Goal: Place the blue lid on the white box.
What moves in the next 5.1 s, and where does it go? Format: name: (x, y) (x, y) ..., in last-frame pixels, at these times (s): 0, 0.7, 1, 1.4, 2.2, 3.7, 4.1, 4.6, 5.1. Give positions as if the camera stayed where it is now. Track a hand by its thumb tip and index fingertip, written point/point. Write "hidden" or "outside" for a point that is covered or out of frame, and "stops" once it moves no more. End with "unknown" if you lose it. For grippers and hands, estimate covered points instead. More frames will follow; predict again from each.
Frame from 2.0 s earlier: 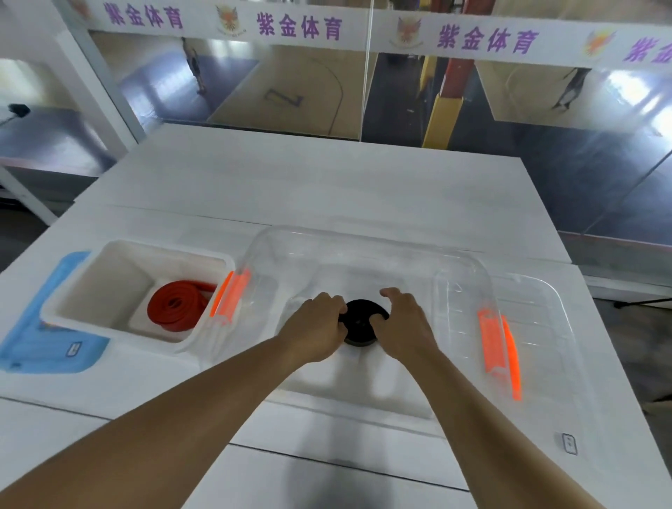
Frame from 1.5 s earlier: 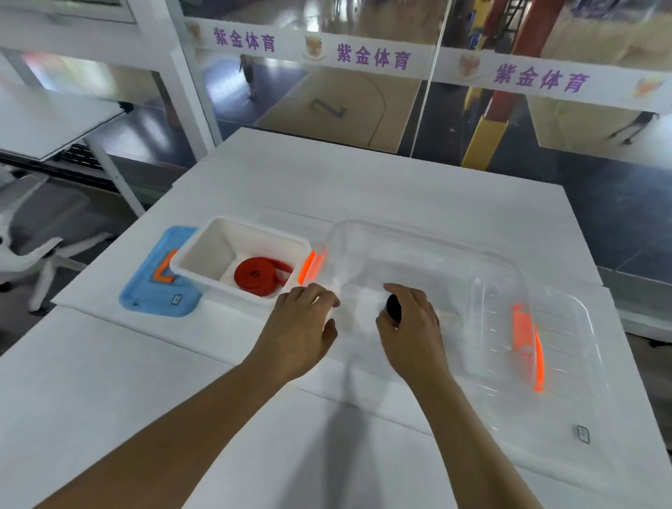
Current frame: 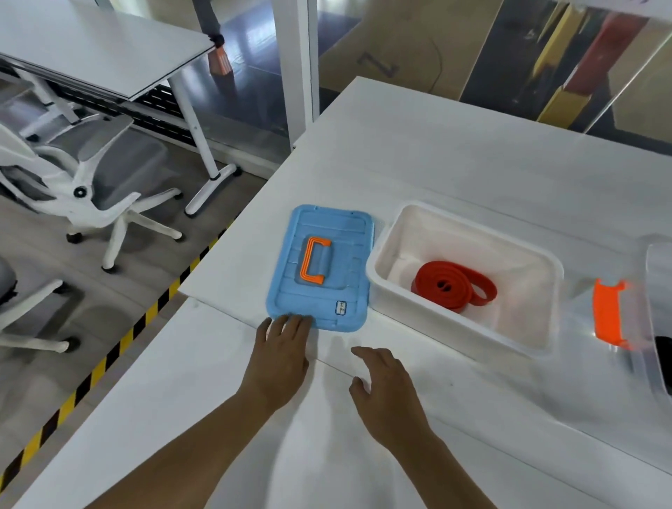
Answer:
blue lid with orange handle: (321, 267) (316, 275) (317, 276) (307, 327) (276, 369) (452, 263) (449, 271) (423, 284) (423, 277)
left hand: (293, 363)/(301, 330) (294, 358)/(305, 344) (283, 354)/(297, 330) (319, 403)/(328, 398) (198, 394)/(185, 360) (390, 243)/(385, 222) (392, 255)/(384, 228) (369, 288)/(356, 261) (390, 305)/(388, 276)
right hand: (354, 374)/(353, 344) (357, 386)/(358, 352) (366, 393)/(366, 360) (374, 386)/(378, 372) (326, 417)/(339, 383) (534, 318)/(566, 292) (537, 326)/(560, 302) (526, 337)/(550, 307) (533, 339)/(556, 304)

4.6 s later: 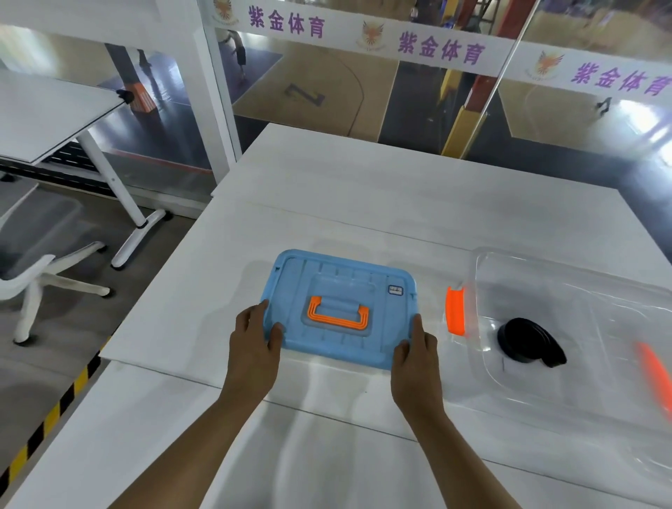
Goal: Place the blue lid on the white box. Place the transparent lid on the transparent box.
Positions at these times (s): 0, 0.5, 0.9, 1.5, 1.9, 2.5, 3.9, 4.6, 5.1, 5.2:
blue lid with orange handle: (339, 307) (337, 302) (318, 290) stops
transparent lid with orange handle: (653, 378) (653, 378) (653, 378) (653, 378) (653, 378) (653, 378) outside outside (551, 335) (543, 333)
left hand: (276, 326)/(264, 302) (292, 338)/(288, 313) (396, 387)/(395, 361) outside/(628, 496) outside (636, 492)/(658, 472) outside outside/(644, 379) (521, 383)/(486, 348) (511, 382)/(475, 346)
right hand: (404, 343)/(420, 315) (402, 344)/(417, 313) (462, 389)/(470, 344) outside outside outside outside outside outside outside

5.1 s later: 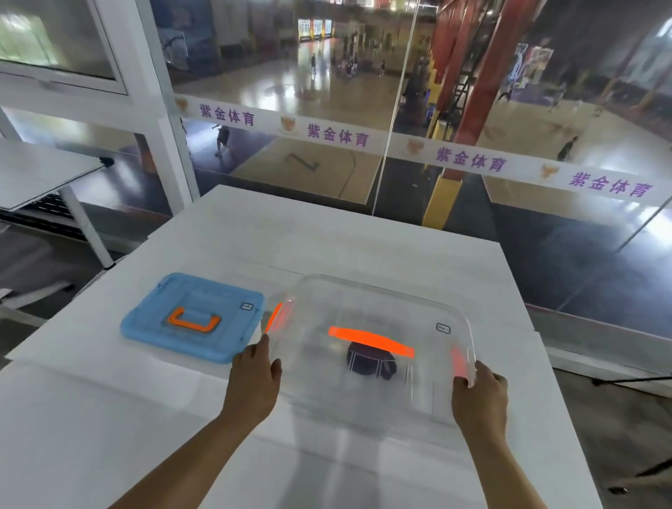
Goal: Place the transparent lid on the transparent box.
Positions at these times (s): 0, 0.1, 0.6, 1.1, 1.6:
left hand: (276, 360)/(263, 337) (273, 361)/(259, 336) (282, 351)/(268, 329) (277, 325)/(274, 346) (280, 323)/(278, 333)
right hand: (465, 378)/(468, 365) (459, 380)/(467, 362) (460, 379)/(467, 359) (457, 367)/(475, 385) (461, 366)/(459, 377)

